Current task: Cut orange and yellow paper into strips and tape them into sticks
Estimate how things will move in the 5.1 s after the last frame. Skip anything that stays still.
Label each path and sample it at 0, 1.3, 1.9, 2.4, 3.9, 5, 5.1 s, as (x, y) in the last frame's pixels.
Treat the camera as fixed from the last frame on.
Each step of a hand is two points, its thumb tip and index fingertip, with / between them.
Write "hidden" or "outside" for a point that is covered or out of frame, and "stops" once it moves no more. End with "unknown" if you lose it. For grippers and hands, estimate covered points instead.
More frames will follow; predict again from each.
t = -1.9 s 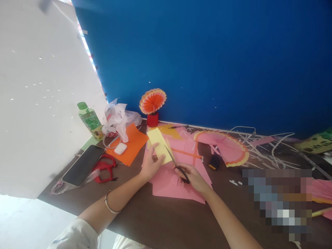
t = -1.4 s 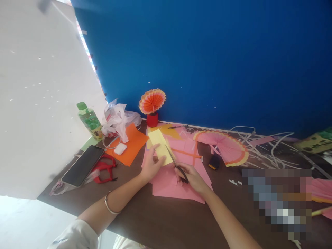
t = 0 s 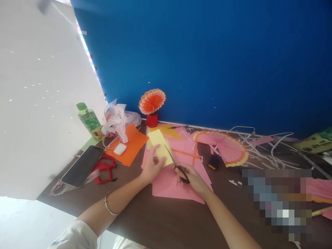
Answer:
pale yellow paper rectangle: (161, 147) (161, 148) (159, 152) (160, 152) (161, 154) stops
left hand: (165, 156)/(161, 146) (165, 156)/(161, 146) (159, 150)/(160, 148) (159, 150)/(160, 148) (160, 151)/(162, 151) (160, 151)/(161, 155) (160, 151)/(161, 154)

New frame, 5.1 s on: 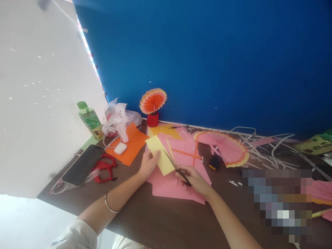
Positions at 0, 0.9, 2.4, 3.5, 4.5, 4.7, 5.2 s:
pale yellow paper rectangle: (161, 155) (161, 156) (165, 160) (164, 159) (170, 167) stops
left hand: (161, 150)/(162, 154) (162, 151)/(164, 153) (162, 152)/(164, 155) (161, 152)/(160, 157) (168, 157)/(171, 160) stops

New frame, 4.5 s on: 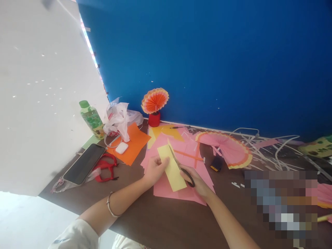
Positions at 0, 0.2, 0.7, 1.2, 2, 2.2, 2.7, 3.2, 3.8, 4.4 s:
black-handled scissors: (182, 169) (181, 169) (181, 169) (180, 170) (182, 169) (182, 169) (180, 168) (189, 161) (206, 152) (197, 155)
pale yellow paper rectangle: (172, 167) (171, 168) (170, 167) (170, 167) (172, 171) (172, 171) (171, 170) (167, 160) (144, 134) (146, 132)
narrow yellow paper strip: hidden hidden hidden hidden (174, 155) (174, 155) (174, 155) (183, 166) stops
left hand: (170, 157)/(173, 161) (171, 157)/(174, 161) (169, 157)/(172, 162) (169, 157)/(172, 161) (171, 159)/(173, 164) (171, 159)/(173, 164) (171, 159)/(174, 163) (162, 150)/(163, 154) (147, 144)/(145, 137) (165, 165)/(170, 158)
right hand: (178, 171)/(171, 170) (178, 171)/(171, 169) (177, 170)/(171, 171) (177, 171)/(173, 173) (178, 169)/(170, 163) (178, 168)/(170, 162) (177, 170)/(170, 166) (186, 163)/(182, 159) (202, 161)/(207, 150) (199, 159)/(198, 159)

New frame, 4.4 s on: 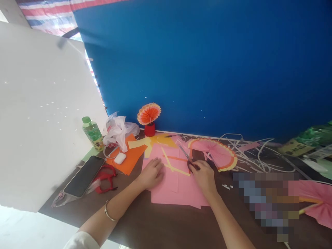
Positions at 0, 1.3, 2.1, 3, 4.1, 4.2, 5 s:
white tape roll: (111, 151) (111, 151) (129, 145) (133, 152) (56, 158) (76, 157) (90, 193)
white plastic bag: (119, 131) (119, 131) (119, 131) (120, 132) (109, 135) (118, 130) (118, 130)
left hand: (161, 172)/(165, 166) (137, 153)/(140, 151) (143, 154)/(144, 150) (134, 152)/(135, 148) (47, 162)/(55, 153) (68, 159)/(72, 156) (85, 186)/(92, 183)
right hand: (191, 164)/(191, 165) (201, 164)/(199, 161) (197, 164)/(193, 161) (184, 169)/(180, 168) (186, 168)/(183, 168) (184, 167)/(180, 166) (108, 165)/(95, 160)

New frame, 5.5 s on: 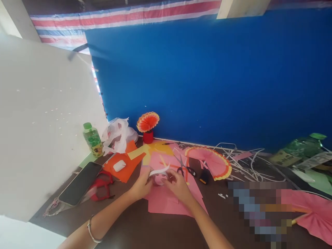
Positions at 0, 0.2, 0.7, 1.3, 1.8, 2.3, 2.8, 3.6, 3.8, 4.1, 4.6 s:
white tape roll: (159, 176) (166, 180) (168, 180) (166, 188) (154, 180) (147, 170) (147, 170) (143, 170) stops
black and yellow utility knife: (204, 176) (204, 176) (204, 176) (204, 176) (204, 172) (203, 168) (187, 164) (164, 181) stops
left hand: (154, 177)/(155, 178) (163, 179)/(162, 185) (161, 183)/(162, 189) (161, 186)/(164, 191) (150, 171)/(153, 170) (142, 161)/(142, 168) (143, 159)/(144, 169) (142, 160)/(139, 167) stops
right hand: (163, 178)/(162, 174) (170, 176)/(167, 176) (167, 180)/(169, 173) (173, 178)/(172, 185) (192, 171)/(191, 170) (209, 168)/(206, 170) (191, 169)/(188, 168) (169, 186)/(167, 181) stops

